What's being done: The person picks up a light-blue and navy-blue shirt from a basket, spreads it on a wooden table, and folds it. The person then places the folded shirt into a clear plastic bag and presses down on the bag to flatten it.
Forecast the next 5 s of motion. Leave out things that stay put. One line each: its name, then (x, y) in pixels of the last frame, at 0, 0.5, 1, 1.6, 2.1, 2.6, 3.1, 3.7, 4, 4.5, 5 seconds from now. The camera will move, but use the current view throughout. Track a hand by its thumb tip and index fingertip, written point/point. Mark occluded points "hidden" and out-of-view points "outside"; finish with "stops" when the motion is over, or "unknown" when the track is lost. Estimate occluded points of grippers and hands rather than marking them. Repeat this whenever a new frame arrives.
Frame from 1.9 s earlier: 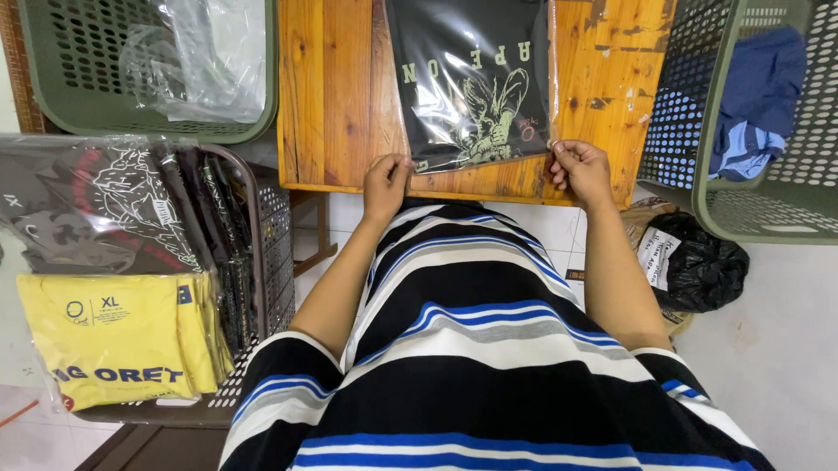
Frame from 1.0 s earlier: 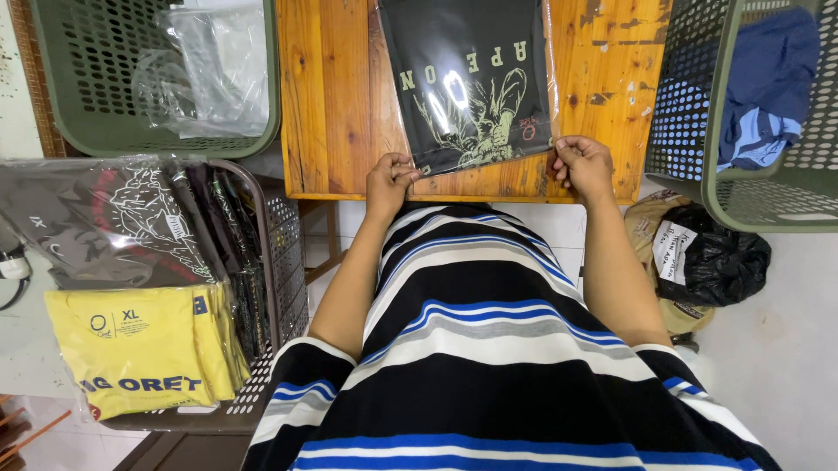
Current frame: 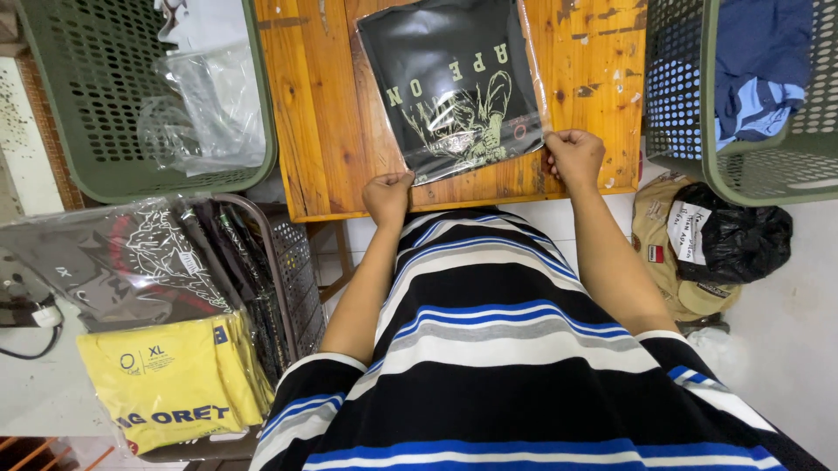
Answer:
black printed T-shirt in clear plastic bag: (454, 86) (455, 79) (455, 76) (451, 81) (453, 81) (453, 85) (458, 76) (409, 140) (425, 141) stops
left hand: (411, 175)/(403, 175) (412, 177)/(405, 181) (465, 178)/(468, 155) (436, 176)/(426, 140) (445, 184)/(432, 143) (442, 182)/(428, 142) (406, 187)/(409, 180) (366, 169)/(295, 136) (353, 140)/(347, 136) (400, 180)/(376, 148) (418, 133)/(399, 99)
right hand: (547, 137)/(547, 142) (551, 137)/(555, 141) (468, 161)/(477, 121) (508, 140)/(517, 104) (479, 158)/(482, 118) (520, 152)/(523, 118) (475, 177)/(477, 137) (478, 148)/(464, 122) (505, 101)/(499, 103) (464, 154)/(474, 115) (432, 124)/(437, 81)

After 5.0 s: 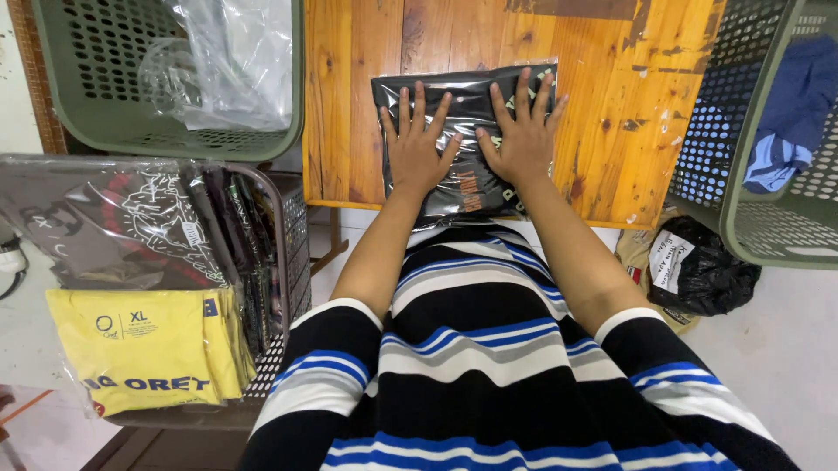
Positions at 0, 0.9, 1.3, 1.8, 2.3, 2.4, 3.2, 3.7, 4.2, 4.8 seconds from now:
black printed T-shirt in clear plastic bag: (465, 147) (468, 143) (466, 140) (468, 126) (268, 160) (208, 175) (151, 214) (169, 205) (131, 216) (114, 201)
left hand: (460, 133)/(449, 94) (471, 170)/(467, 140) (398, 160)/(368, 140) (386, 135)/(380, 130) (145, 237)/(135, 231) (79, 256)/(61, 258) (44, 240)/outside (73, 232)/(13, 213) (93, 268)/(28, 250) (384, 197)/(374, 155)
right hand: (476, 126)/(493, 83) (498, 146)/(514, 105) (526, 161)/(554, 124) (532, 135)/(538, 129) (318, 201)/(318, 179) (259, 230)/(253, 204) (145, 294)/(93, 275) (178, 278)/(131, 257) (277, 241)/(247, 222) (569, 218)/(598, 192)

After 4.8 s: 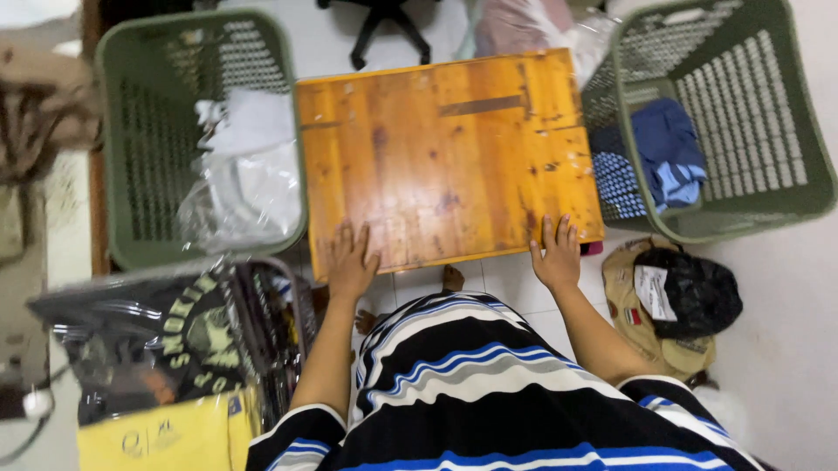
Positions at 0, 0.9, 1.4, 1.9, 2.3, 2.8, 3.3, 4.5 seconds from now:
light-blue and navy shirt: (665, 154) (665, 154) (665, 154) (665, 154) (669, 156) (709, 129) (712, 142) (449, 184)
left hand: (381, 255)/(367, 225) (378, 238)/(365, 213) (385, 219)/(358, 206) (674, 120)/(685, 88) (674, 147)/(686, 128) (659, 169)/(684, 116) (658, 138)/(663, 124) (389, 199)/(346, 180)
right hand: (532, 242)/(546, 218) (535, 232)/(553, 212) (567, 226)/(572, 209) (683, 175)/(716, 161) (649, 193)/(671, 182) (772, 127)/(740, 119) (759, 136)/(834, 124) (501, 196)/(504, 195)

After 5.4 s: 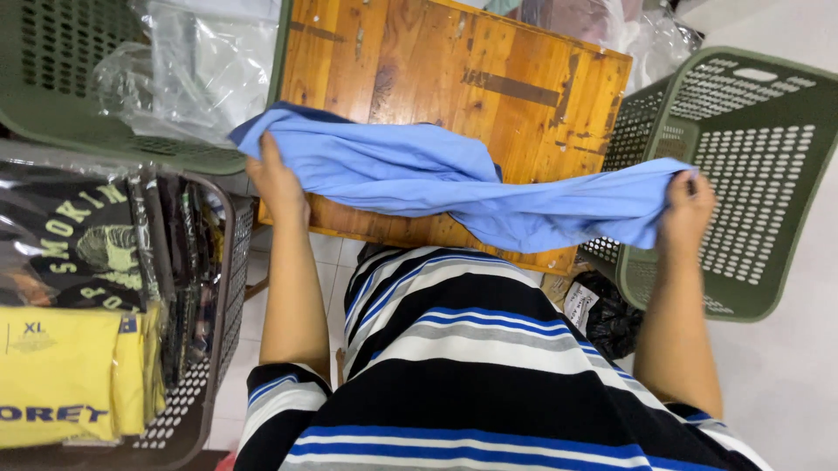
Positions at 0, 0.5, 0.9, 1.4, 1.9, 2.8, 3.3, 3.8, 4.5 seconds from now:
light-blue and navy shirt: (458, 187) (488, 141) (611, 36) (445, 116) (450, 126) (486, 63) (483, 91) (454, 132) (452, 141)
left hand: (266, 135)/(266, 124) (221, 135)/(235, 133) (211, 13)/(189, 7) (270, 140)/(229, 143) (318, 242)/(306, 247) outside (225, 41)/(209, 42) (296, 229)/(276, 211) (318, 303)/(306, 283)
right hand: (682, 169)/(673, 176) (736, 79)/(732, 91) unknown

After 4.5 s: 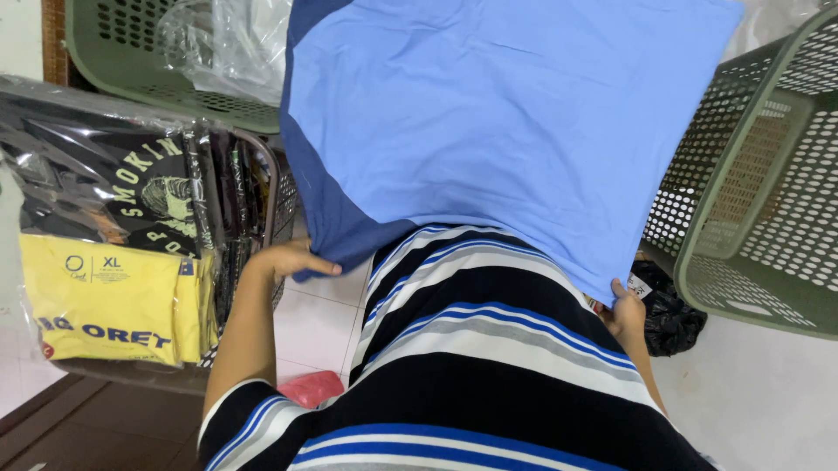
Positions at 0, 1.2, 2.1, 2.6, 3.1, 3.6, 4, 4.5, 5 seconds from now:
light-blue and navy shirt: (498, 111) outside (497, 117) (480, 138) (488, 148) (486, 146) (491, 149) (496, 106) (498, 102)
left hand: (346, 270)/(337, 249) outside (292, 204)/(293, 200) (278, 203)/(280, 214) (273, 226)/(271, 235) (273, 237)/(277, 252) (266, 217)/(259, 223) (275, 59)/(259, 38) (304, 104)/(290, 99)
right hand: (615, 279)/(618, 281) outside (633, 267)/(639, 276) (643, 275)/(650, 278) (667, 281)/(662, 291) (656, 291)/(654, 295) (691, 283)/(700, 266) (714, 181)/(697, 174) (645, 202)/(662, 204)

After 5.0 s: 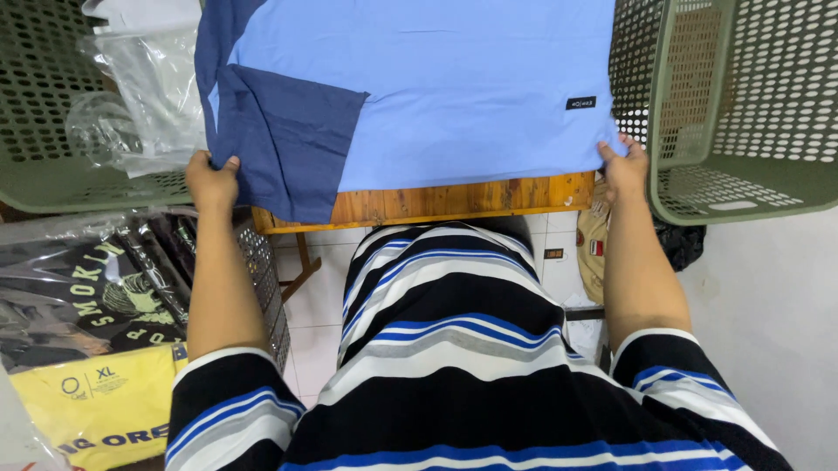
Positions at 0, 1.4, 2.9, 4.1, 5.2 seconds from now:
light-blue and navy shirt: (419, 92) (408, 101) (359, 105) (395, 96) (403, 92)
left hand: (235, 158)/(220, 157) (216, 201)/(212, 196) (211, 199)/(213, 192) (218, 196)/(214, 196) (211, 201)/(204, 195)
right hand: (596, 140)/(614, 136) (452, 169)/(451, 154) (379, 93)/(322, 69) (464, 129)/(466, 128) (459, 135)/(467, 128)

